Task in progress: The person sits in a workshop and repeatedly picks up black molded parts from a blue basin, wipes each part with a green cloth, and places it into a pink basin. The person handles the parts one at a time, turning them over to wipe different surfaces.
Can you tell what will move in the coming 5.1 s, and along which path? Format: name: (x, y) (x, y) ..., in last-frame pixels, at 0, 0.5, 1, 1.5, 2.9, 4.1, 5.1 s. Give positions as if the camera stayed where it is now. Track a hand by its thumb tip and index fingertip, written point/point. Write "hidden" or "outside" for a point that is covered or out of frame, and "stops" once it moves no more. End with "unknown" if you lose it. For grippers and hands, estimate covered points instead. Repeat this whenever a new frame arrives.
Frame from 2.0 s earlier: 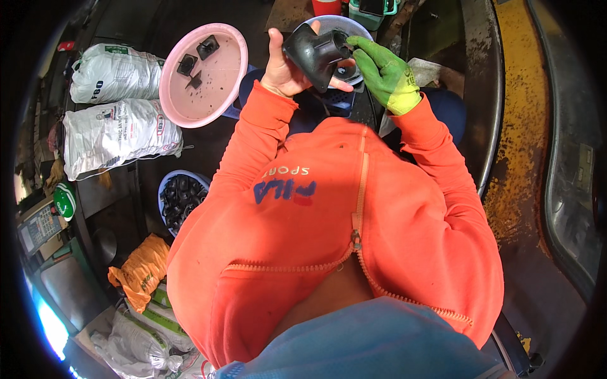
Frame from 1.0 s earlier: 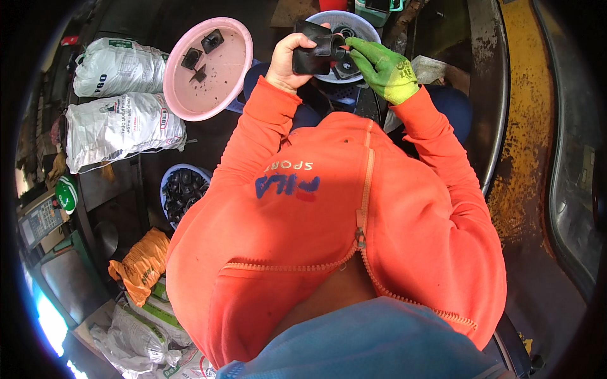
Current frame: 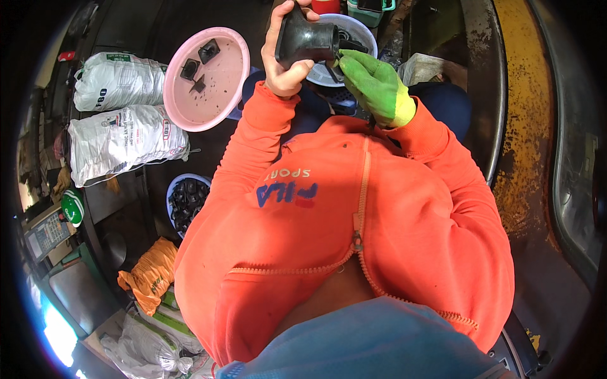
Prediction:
black plastic horn part: (305, 40) (262, 41) (233, 184) (193, 222) hidden hidden hidden
black plastic horn part: hidden hidden hidden hidden (350, 56) (358, 51) (380, 66)
small trimming knife: (337, 63) hidden hidden hidden (395, 57) hidden hidden
left hand: (317, 62)/outside (269, 51)/(238, 18) (241, 180)/(237, 184) (197, 214)/(200, 215) (343, 73)/(346, 64) (369, 61)/(361, 33) (390, 81)/(390, 52)
right hand: (344, 63)/(329, 61) (361, 28)/(341, 33) (383, 41)/(370, 47) (383, 40)/(373, 48) (392, 41)/(386, 40) (373, 60)/(365, 55) (356, 62)/(351, 34)

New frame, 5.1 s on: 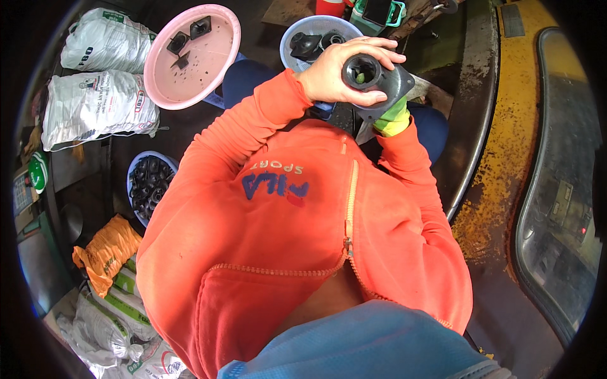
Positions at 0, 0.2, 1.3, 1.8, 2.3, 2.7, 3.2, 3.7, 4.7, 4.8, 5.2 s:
black plastic horn part: (376, 82) (370, 88) (381, 75) (365, 107) (377, 67) (369, 84) (324, 41) (341, 61) (326, 51) (328, 49) (336, 46)
small trimming knife: hidden hidden hidden hidden hidden hidden (365, 75) (361, 72) (353, 67) (353, 66) (349, 73)
left hand: (381, 99)/(390, 71) (371, 104)/(387, 83) (388, 91)/(393, 61) (357, 128)/(384, 105) (387, 87)/(387, 49) (379, 109)/(384, 74) (274, 11)/(349, 29) (304, 24)/(348, 34) (307, 42)/(339, 25) (309, 45)/(337, 18) (335, 63)/(333, 4)
right hand: (351, 73)/(353, 43) (346, 92)/(349, 56) (357, 71)/(364, 40) (352, 113)/(349, 75) (366, 67)/(374, 33) (349, 76)/(350, 43) (378, 61)/(350, 80) (373, 56)/(363, 47) (358, 77)/(357, 62) (356, 75)/(354, 63) (358, 72)/(343, 75)

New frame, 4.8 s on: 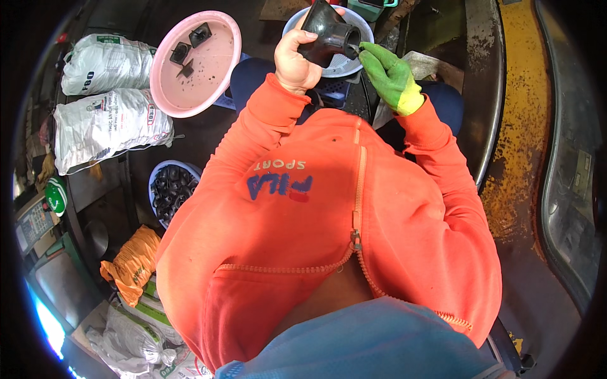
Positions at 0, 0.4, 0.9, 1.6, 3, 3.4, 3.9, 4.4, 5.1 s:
black plastic horn part: (327, 35) (333, 30) (342, 41) (322, 47) (245, 26) (194, 139) (196, 196) hidden hidden
small trimming knife: (356, 49) (352, 57) (383, 34) (354, 47) hidden hidden hidden hidden (381, 51)
left hand: (307, 34)/(330, 4) (334, 47)/outside (349, 78)/(326, 3) (308, 34)/(338, 18) (228, 30)/(219, 4) (189, 144)/(186, 146) (200, 201)/(201, 198) (198, 158)/(201, 154) (313, 25)/(308, 35)
right hand: (361, 58)/(357, 46) (362, 54)/(346, 60) (370, 37)/(357, 31) (364, 53)/(359, 40) (374, 4)/(356, 9) (367, 14)/(357, 22) (375, 16)/(366, 25) (387, 25)/(377, 28) (382, 39)/(374, 37)

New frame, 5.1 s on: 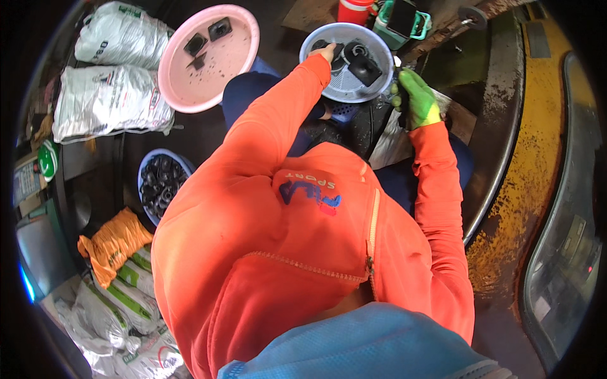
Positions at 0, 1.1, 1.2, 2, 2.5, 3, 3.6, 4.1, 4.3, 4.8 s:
black plastic horn part: (328, 52) (400, 87) (401, 89) (405, 78) (401, 93) (382, 135) (357, 42) (351, 69) (334, 66) (337, 64)
small trimming knife: (400, 85) hidden hidden hidden hidden hidden (406, 79) (394, 66) (381, 66) (368, 72)
left hand: (335, 42)/(327, 51) (407, 97)/(405, 69) (405, 100)/(407, 72) (414, 94)/(410, 60) (403, 112)/(415, 86) (357, 149)/(399, 141) (342, 22)/(369, 22) (332, 40)/(360, 36) (323, 37)/(350, 40) (330, 47)/(357, 40)
right hand: (404, 74)/(396, 70) (384, 86)/(381, 59) (383, 88)/(380, 60) (382, 73)/(391, 53) (378, 90)/(381, 58) (394, 113)/(369, 113) (417, 60)/(389, 57) (388, 62)/(393, 51) (386, 73)/(381, 60) (374, 81)/(372, 65)

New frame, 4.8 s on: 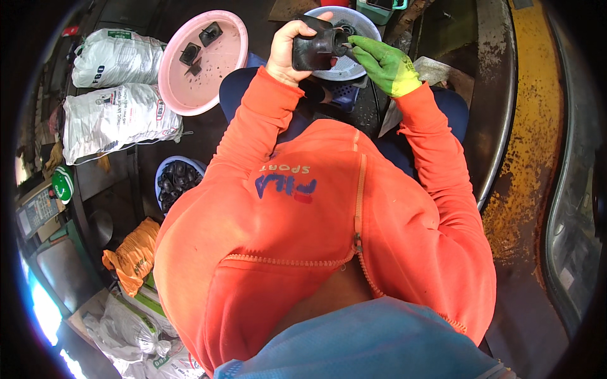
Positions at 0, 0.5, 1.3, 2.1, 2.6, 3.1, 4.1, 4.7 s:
black plastic horn part: (318, 44) (325, 26) (343, 49) (315, 46) (319, 33) (264, 24) (190, 206) hidden
small trimming knife: (349, 45) (349, 46) (378, 47) (344, 45) (343, 52) (376, 51) hidden (377, 63)
left hand: (305, 29)/(333, 18) (321, 32)/outside (300, 26)/(335, 12) (304, 37)/(327, 22) (317, 37)/outside (263, 31)/outside (194, 202)/(199, 201) (204, 86)/(202, 82)
right hand: (357, 53)/(353, 38) (355, 48)/(343, 46) (365, 53)/(358, 29) (350, 55)/(346, 38) (348, 52)/(335, 55) (380, 26)/(366, 28) (386, 41)/(377, 47) (369, 40)/(363, 35)

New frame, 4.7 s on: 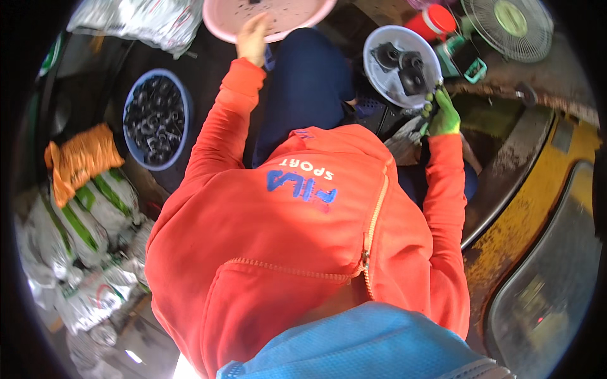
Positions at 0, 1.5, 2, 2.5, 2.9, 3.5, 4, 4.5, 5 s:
black plastic horn part: (385, 55) (457, 105) (444, 132) (462, 109) (461, 117) (450, 128) (461, 116) (448, 143) (421, 42)
small trimming knife: (432, 110) hidden hidden hidden hidden hidden hidden hidden (451, 139)
left hand: (267, 20)/(267, 14) (462, 113)/(470, 95) (436, 144)/(453, 137) (466, 121)/(473, 101) (463, 130)/(475, 117) (444, 139)/(468, 140) (464, 128)/(475, 112) (443, 158)/(464, 153) (414, 25)/(432, 30)
right hand: (440, 91)/(436, 82) (437, 92)/(445, 80) (426, 120)/(430, 91) (452, 97)/(457, 83) (449, 101)/(454, 81) (421, 112)/(442, 90) (441, 97)/(449, 77) (429, 124)/(434, 103) (469, 129)/(463, 116)

